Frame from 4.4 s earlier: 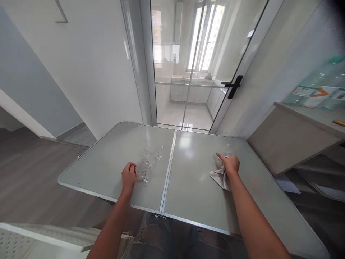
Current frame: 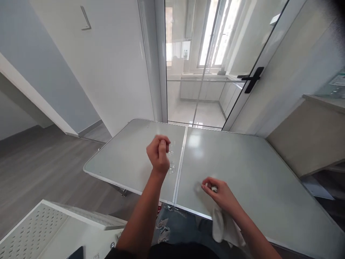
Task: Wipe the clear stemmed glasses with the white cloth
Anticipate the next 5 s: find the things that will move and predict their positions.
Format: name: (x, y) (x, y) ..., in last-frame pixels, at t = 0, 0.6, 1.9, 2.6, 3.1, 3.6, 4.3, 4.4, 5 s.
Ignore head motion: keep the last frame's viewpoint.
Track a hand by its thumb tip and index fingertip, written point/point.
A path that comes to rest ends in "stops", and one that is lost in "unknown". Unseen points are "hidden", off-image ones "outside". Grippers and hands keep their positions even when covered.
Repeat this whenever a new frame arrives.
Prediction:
white cloth: (224, 227) (191, 193) (223, 172) (217, 171) (215, 168) (214, 168) (211, 163) (211, 165) (213, 164)
clear stemmed glass: (204, 187) hidden (201, 158) (206, 167) (206, 166) (207, 167) (206, 163) (205, 165) (208, 166)
left hand: (162, 142)/(169, 147) (175, 162)/(179, 163) (203, 164)/(199, 153) (205, 171)/(208, 161) (206, 172)/(208, 160) (206, 171)/(207, 160) (205, 170)/(204, 157) (205, 170)/(205, 157) (206, 172)/(206, 159)
right hand: (202, 186)/(203, 189) (174, 164)/(174, 167) (235, 163)/(236, 164) (222, 170)/(222, 154) (221, 162)/(218, 150) (219, 161)/(211, 153) (215, 158)/(208, 151) (214, 159)/(206, 152) (215, 160)/(207, 156)

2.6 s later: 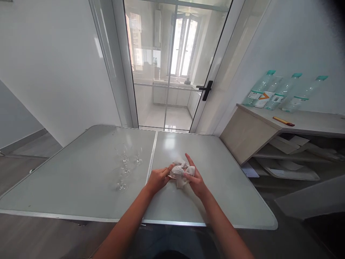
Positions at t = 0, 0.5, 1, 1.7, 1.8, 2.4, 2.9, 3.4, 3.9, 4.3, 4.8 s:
white cloth: (182, 174) (179, 172) (178, 172) (175, 167) (175, 169) (178, 168) (184, 164) (173, 164) (170, 160) (168, 170) (170, 168)
clear stemmed glass: (174, 171) (173, 171) (174, 171) (173, 167) (173, 169) (175, 170) (173, 167) (169, 168) (171, 168) (167, 164) (173, 168)
left hand: (173, 176)/(175, 165) (173, 176)/(174, 164) (174, 176)/(174, 164) (173, 174)/(172, 161) (173, 175)/(172, 162) (174, 176)/(173, 163) (173, 173)/(171, 162) (171, 169)/(171, 171) (173, 174)/(170, 176) (166, 165)/(166, 171) (173, 174)/(171, 175)
right hand: (185, 172)/(186, 156) (184, 165)/(182, 153) (182, 164)/(176, 157) (179, 162)/(173, 156) (178, 163)/(171, 157) (178, 164)/(172, 160) (191, 158)/(186, 153) (184, 159)/(173, 156) (171, 163)/(170, 170) (177, 162)/(171, 155) (172, 161)/(170, 166)

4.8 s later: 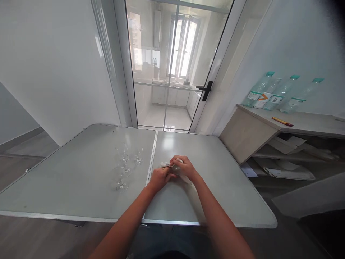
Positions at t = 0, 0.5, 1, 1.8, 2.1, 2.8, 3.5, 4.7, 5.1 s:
white cloth: (171, 167) (166, 162) (171, 171) (167, 182) (166, 174) (171, 180) (165, 187) (168, 188) (178, 185)
clear stemmed glass: (174, 168) (166, 158) (171, 159) (163, 163) (164, 164) (163, 164) stops
left hand: (174, 174)/(171, 174) (168, 167)/(169, 169) (167, 167)/(167, 169) (162, 161)/(164, 157) (165, 162)/(165, 156) (164, 162)/(165, 156) (162, 161)/(161, 153) stops
right hand: (173, 160)/(171, 166) (168, 161)/(172, 150) (170, 166)/(170, 170) (165, 170)/(163, 176) (165, 175)/(164, 174) (168, 169)/(166, 170) (165, 174)/(165, 174) (168, 174)/(169, 172) (177, 175)/(176, 182)

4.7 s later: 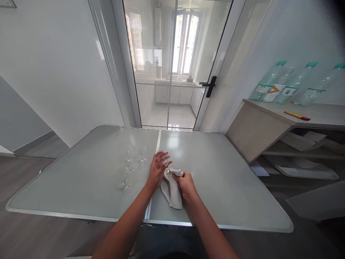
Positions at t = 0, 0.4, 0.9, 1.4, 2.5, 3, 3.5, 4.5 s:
white cloth: (172, 188) (182, 186) (180, 196) (185, 175) (189, 177) (192, 182) (189, 187) (188, 181)
clear stemmed glass: (163, 164) (163, 165) (170, 163) (179, 153) (184, 148) stops
clear stemmed glass: (125, 181) (125, 181) (125, 181) (125, 181) (125, 181) (124, 185) (133, 184) (179, 182)
left hand: (164, 163)/(162, 153) (166, 162)/(162, 153) (175, 169)/(169, 155) (169, 163)/(167, 164) (144, 184)/(145, 185) (134, 181)/(117, 182) (140, 182)/(134, 176) (177, 185)/(178, 175)
right hand: (171, 174)/(172, 172) (180, 175)/(179, 182) (170, 171)/(167, 170) (179, 155)/(180, 159) (194, 169)/(193, 164) (190, 180)/(192, 179) (192, 184)/(193, 187) (188, 180)/(181, 162)

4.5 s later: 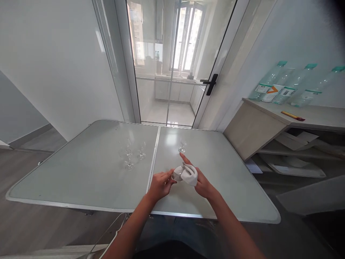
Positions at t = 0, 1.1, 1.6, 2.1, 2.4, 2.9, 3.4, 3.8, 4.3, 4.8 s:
white cloth: (186, 175) (183, 171) (193, 152) (177, 163) (170, 171) (175, 166) (173, 167) (179, 169) (171, 172) (168, 178)
clear stemmed glass: (177, 176) (177, 174) (171, 165) (168, 164) (168, 171) (169, 164) (172, 169) (176, 170) (166, 166) (159, 167)
left hand: (175, 179)/(176, 169) (174, 178)/(176, 168) (168, 171)/(167, 162) (165, 166)/(164, 165) (167, 177)/(169, 176) (165, 168)/(162, 169) (168, 177)/(171, 174) (171, 177)/(169, 177) (167, 166)/(161, 169) (160, 166)/(156, 158)
right hand: (186, 173)/(180, 157) (185, 171)/(179, 158) (194, 154)/(192, 147) (175, 171)/(167, 158) (171, 177)/(166, 174) (180, 164)/(171, 156) (175, 173)/(169, 169) (184, 158)/(177, 161) (168, 171)/(166, 169) (164, 179)/(162, 174)

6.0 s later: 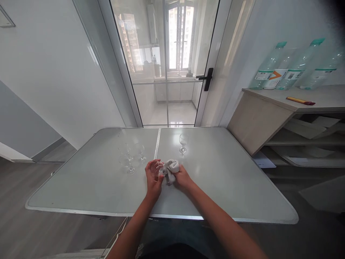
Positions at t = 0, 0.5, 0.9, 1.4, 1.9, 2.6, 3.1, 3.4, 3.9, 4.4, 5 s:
white cloth: (169, 175) (171, 171) (170, 171) (170, 171) (175, 179) (185, 194) (184, 195) (199, 173) (199, 163) (201, 166) hidden
clear stemmed glass: (158, 169) (158, 170) (158, 170) (159, 170) (154, 168) (158, 170) (168, 173) (194, 149) (195, 146) stops
left hand: (160, 174)/(153, 161) (164, 175)/(153, 163) (166, 176)/(156, 164) (166, 175)/(156, 163) (159, 171)/(148, 162) (164, 173)/(154, 163) (174, 182)/(167, 165) (170, 173)/(166, 167) (168, 170)/(167, 169) (162, 170)/(162, 172) (151, 159)/(139, 157)

